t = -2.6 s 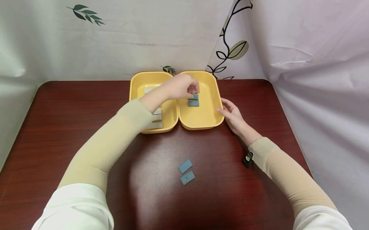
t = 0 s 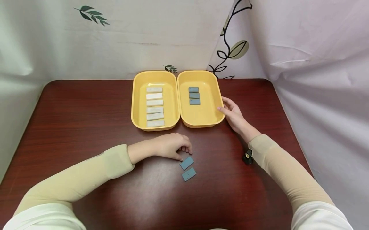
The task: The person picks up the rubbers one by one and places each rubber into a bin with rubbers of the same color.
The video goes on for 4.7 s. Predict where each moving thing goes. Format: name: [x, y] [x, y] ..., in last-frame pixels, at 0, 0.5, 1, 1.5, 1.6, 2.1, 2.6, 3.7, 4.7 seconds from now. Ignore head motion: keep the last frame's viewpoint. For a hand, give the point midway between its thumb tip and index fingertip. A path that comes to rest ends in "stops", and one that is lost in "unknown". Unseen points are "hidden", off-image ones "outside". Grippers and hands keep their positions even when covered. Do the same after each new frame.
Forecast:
blue-gray rectangular rubber: [187, 163] [187, 163] [187, 163] [187, 162] [187, 162] [187, 163] [189, 162] [188, 148] [197, 126]
left hand: [183, 159] [184, 159] [185, 163] [184, 165] [184, 165] [184, 164] [185, 163] [185, 146] [194, 124]

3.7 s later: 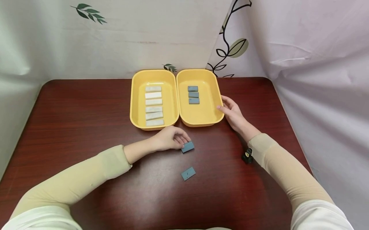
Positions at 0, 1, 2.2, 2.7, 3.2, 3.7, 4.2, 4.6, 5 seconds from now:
blue-gray rectangular rubber: [187, 147] [197, 125] [199, 105] [196, 107] stops
left hand: [184, 146] [194, 123] [196, 103] [193, 104] [193, 105] [191, 104] [192, 105] stops

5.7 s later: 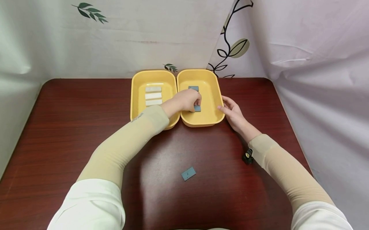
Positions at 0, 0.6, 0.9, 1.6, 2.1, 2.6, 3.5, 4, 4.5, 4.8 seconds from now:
left hand: [192, 107] [193, 107] [194, 105] [200, 96] [193, 105] [189, 121] [184, 155] [184, 165] [186, 172] [187, 175]

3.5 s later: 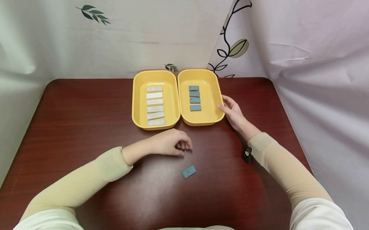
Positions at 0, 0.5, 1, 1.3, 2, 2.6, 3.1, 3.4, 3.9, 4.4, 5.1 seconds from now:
blue-gray rectangular rubber: [189, 171] [189, 171] [189, 171] [190, 171] [189, 171] [190, 173] [191, 172] [193, 164] [200, 146] [208, 128] [203, 112]
left hand: [185, 154] [184, 163] [187, 170] [188, 173] [188, 174] [189, 175] [189, 172] [191, 165] [199, 146] [208, 126] [202, 110]

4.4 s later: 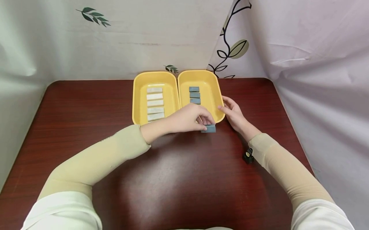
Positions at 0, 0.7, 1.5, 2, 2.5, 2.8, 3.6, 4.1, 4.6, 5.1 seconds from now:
blue-gray rectangular rubber: [209, 129] [203, 113] [198, 115] stops
left hand: [208, 127] [202, 111] [197, 113] stops

